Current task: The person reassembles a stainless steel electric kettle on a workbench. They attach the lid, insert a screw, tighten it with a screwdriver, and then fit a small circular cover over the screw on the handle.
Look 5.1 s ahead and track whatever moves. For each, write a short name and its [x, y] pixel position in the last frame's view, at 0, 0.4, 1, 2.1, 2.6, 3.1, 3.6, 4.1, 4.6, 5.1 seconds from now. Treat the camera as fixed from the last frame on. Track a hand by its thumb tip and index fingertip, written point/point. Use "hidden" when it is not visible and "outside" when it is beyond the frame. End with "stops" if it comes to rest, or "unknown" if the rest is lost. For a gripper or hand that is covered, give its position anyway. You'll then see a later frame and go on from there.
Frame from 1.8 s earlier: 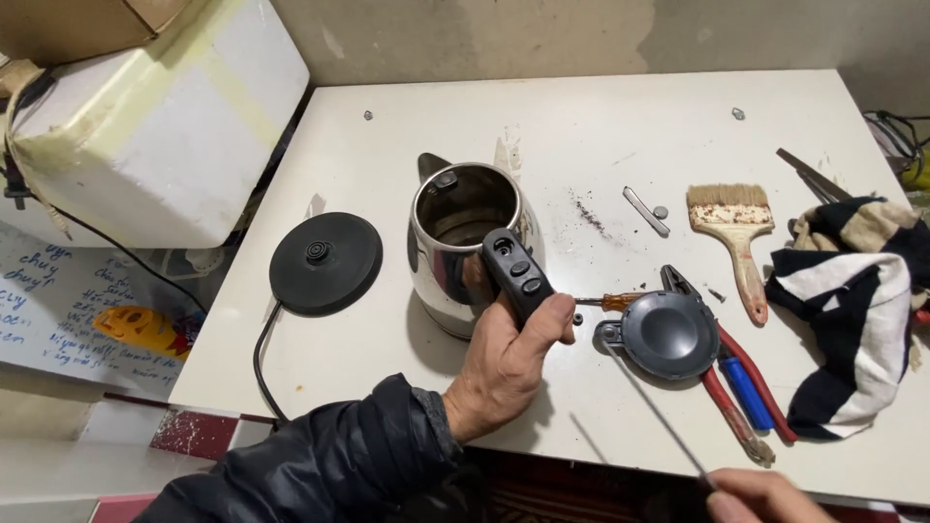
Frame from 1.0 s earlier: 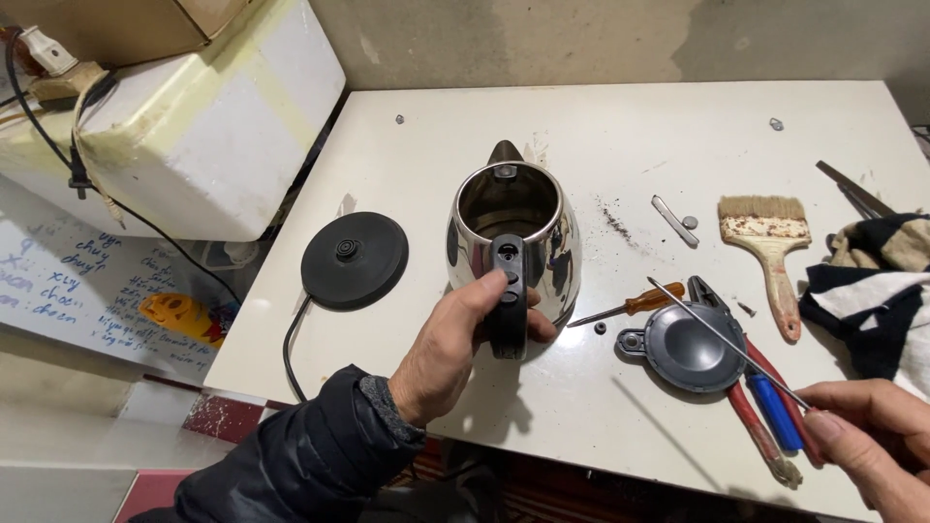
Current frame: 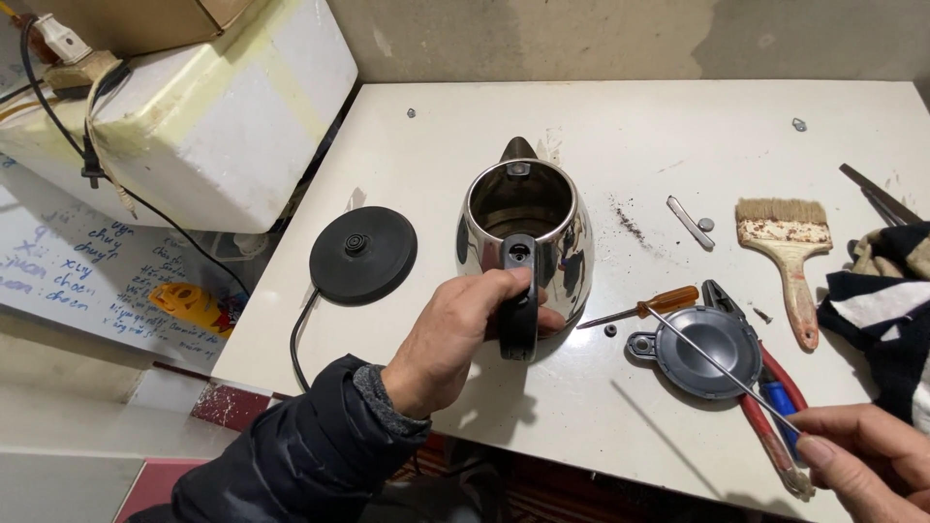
left hand: [522, 267]/[545, 309] [526, 268]/[561, 311] [534, 294]/[561, 313] [527, 299]/[557, 308] [521, 266]/[536, 298] [522, 286]/[556, 307] [526, 305]/[558, 313] [519, 270]/[529, 289] [519, 269]/[532, 291] [515, 285]/[553, 307]
right hand: [803, 444]/[783, 424] [790, 451]/[774, 429] [788, 449]/[773, 433] stops

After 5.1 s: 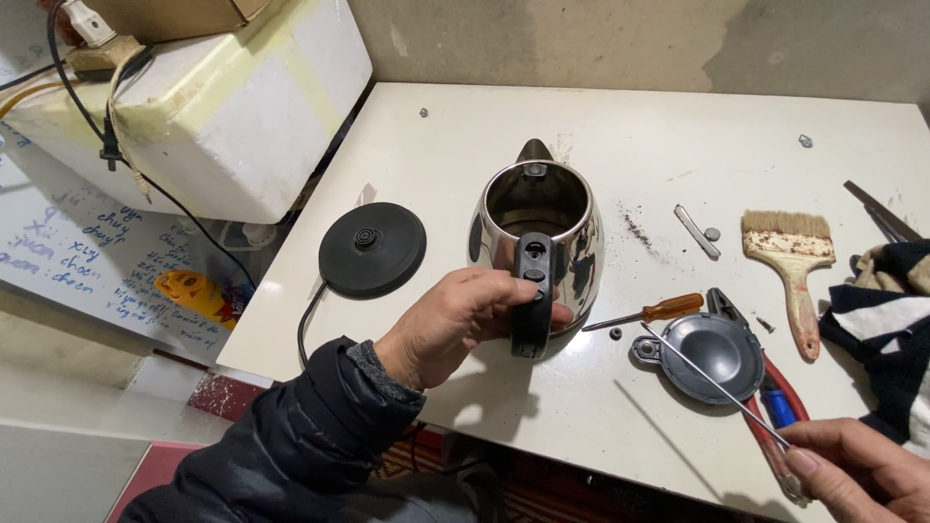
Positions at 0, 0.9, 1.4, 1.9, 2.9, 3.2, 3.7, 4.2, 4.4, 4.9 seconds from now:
stainless steel electric kettle: [536, 247] [536, 246] [536, 245] [536, 246] [535, 246] [537, 245] [540, 246] [547, 250] [550, 251] [555, 252]
long screwdriver with red and black handle: [776, 436] [774, 437] [774, 436] [773, 439] [771, 438] [769, 438] [726, 453] [667, 443] [651, 437] [665, 424]
left hand: [531, 285]/[566, 309] [537, 302]/[564, 310] [540, 272]/[552, 297] [541, 305]/[559, 310] [540, 269]/[557, 288] [532, 258]/[542, 284] [541, 277]/[570, 309] [548, 273]/[555, 299] [539, 253]/[563, 280] [556, 321]/[580, 317]
right hand: [784, 457]/[772, 441] [784, 460]/[772, 443] [783, 458]/[771, 441] [783, 460]/[772, 444] [782, 458]/[772, 443] [777, 458]/[764, 445] [733, 478]/[733, 454] [697, 492]/[667, 432] [702, 488]/[650, 428] [688, 455]/[659, 415]

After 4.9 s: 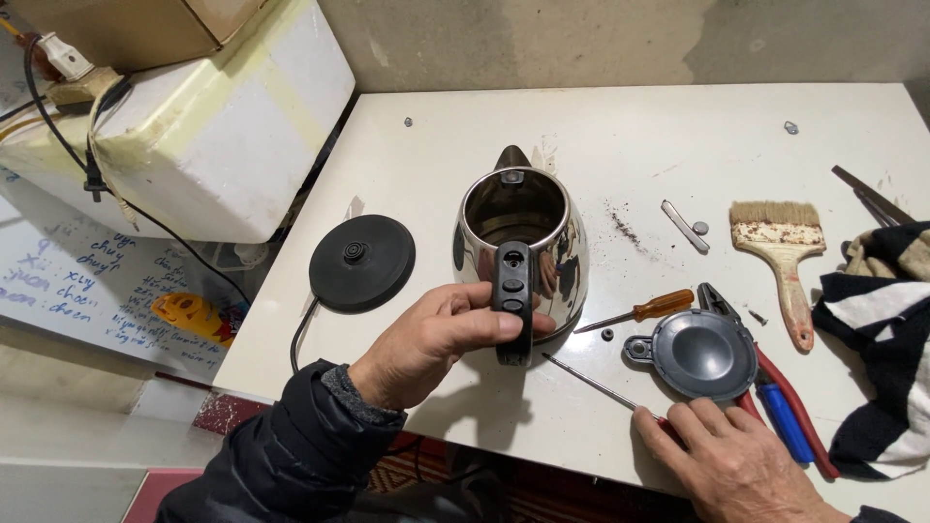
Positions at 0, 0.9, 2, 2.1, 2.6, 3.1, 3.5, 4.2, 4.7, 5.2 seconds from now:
stainless steel electric kettle: [519, 254] [515, 255] [527, 260] [528, 259] [523, 260] [519, 262] [516, 264] [488, 311] [448, 343] [425, 356]
black and steel kettle lid: [703, 354] [703, 354] [697, 360] [698, 361] [694, 361] [694, 354] [731, 342] [707, 349] [579, 291] [510, 283]
long screwdriver with red and black handle: [651, 418] [652, 419] [669, 463] stops
left hand: [520, 323]/[549, 317] [509, 286]/[522, 310] [543, 357]/[549, 344] [541, 359]/[550, 342] [539, 359]/[546, 346] [537, 362]/[544, 346] [533, 367]/[531, 327] [423, 384]/[416, 375] [416, 363]/[396, 311] [402, 359]/[382, 316]
right hand: [675, 448]/[644, 410] [672, 455]/[645, 418] [705, 414]/[717, 366] [694, 418]/[710, 363] [698, 421]/[703, 361] [715, 389]/[705, 352] [749, 355]/[739, 358] [767, 330]/[730, 293] [598, 250]/[573, 240] [489, 244]/[475, 234]

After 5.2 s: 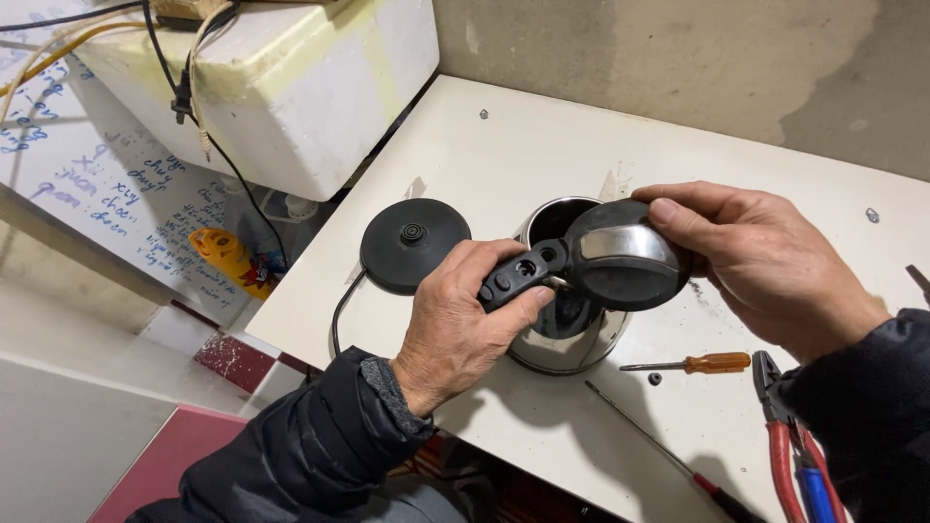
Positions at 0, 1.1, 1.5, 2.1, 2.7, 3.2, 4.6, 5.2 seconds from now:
stainless steel electric kettle: [564, 295] [568, 292] [570, 292] [569, 294] [567, 298] [559, 300] [590, 296] [590, 296]
black and steel kettle lid: [626, 256] [624, 295] [609, 294] [604, 279] [601, 280] [591, 279] [622, 271] [622, 271]
small black plastic bushing: [654, 378] [654, 378] [654, 378] [654, 378] [654, 378] [654, 378] [725, 348] hidden
left hand: [543, 292]/[527, 252] [537, 298]/[534, 247] [532, 305]/[525, 249] [540, 308]/[521, 266] [534, 308]/[517, 269] [530, 306]/[513, 270] [632, 392]/[630, 360] [683, 439]/[698, 469]
right hand: [651, 207]/[626, 198] [584, 345]/[643, 247] [580, 350]/[621, 245] [595, 343]/[598, 227] [592, 344]/[595, 230] [593, 366]/[602, 223] [751, 365]/[735, 332] [716, 460]/[715, 434]

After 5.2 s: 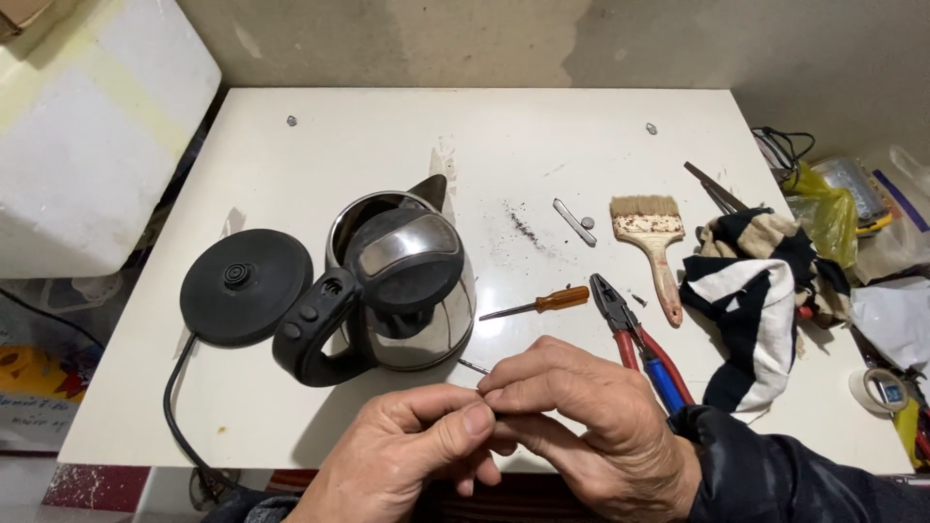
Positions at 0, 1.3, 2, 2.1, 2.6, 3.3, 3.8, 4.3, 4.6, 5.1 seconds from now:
left hand: [490, 409]/[518, 426] [330, 298]/[328, 282] [320, 292]/[331, 279] [311, 283]/[322, 267] [332, 271]/[328, 281] [317, 273]/[338, 264] [318, 289]/[332, 280] [326, 272]/[318, 291] [322, 273]/[323, 285] [328, 286]/[337, 283]
right hand: [496, 428]/[488, 405] [524, 413]/[515, 391] [530, 414]/[525, 400] [533, 412]/[527, 402] [528, 419]/[522, 402] [524, 423]/[522, 414] [523, 421]/[522, 409] [522, 426]/[521, 413] [525, 430]/[522, 419] [525, 433]/[523, 421]

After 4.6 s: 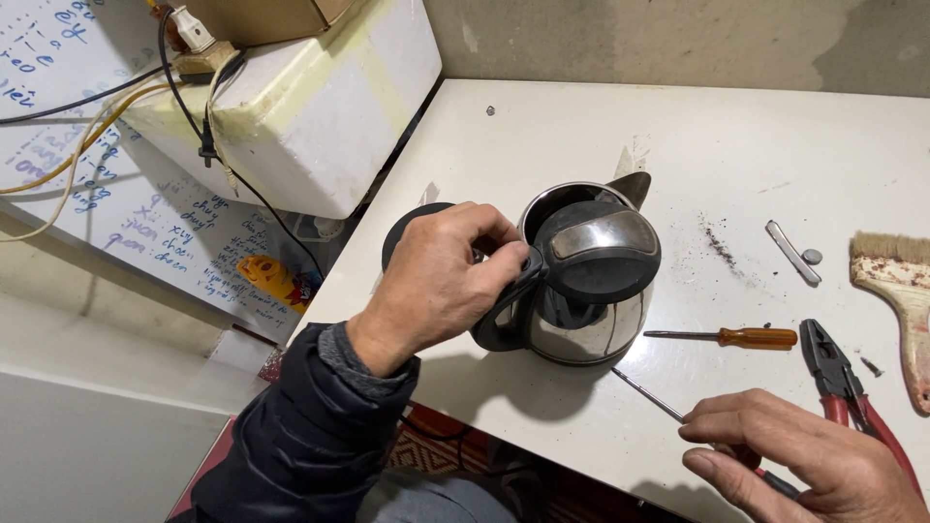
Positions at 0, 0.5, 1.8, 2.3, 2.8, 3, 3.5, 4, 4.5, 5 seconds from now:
left hand: [519, 246]/[515, 258] [521, 259]/[527, 259] [530, 247]/[525, 249] [532, 254]/[532, 251] [524, 257]/[534, 253] [516, 251]/[521, 245] [505, 234]/[511, 239] [515, 234]/[523, 234] [521, 242]/[528, 247] [528, 280]/[536, 288]
right hand: [687, 461]/[686, 448] [686, 465]/[686, 451] [685, 470]/[685, 457] [686, 475]/[685, 461] [686, 480]/[685, 467] [690, 478]/[688, 469] [692, 480]/[692, 468] [687, 481]/[687, 464] [681, 352]/[706, 270] [631, 330]/[651, 219]

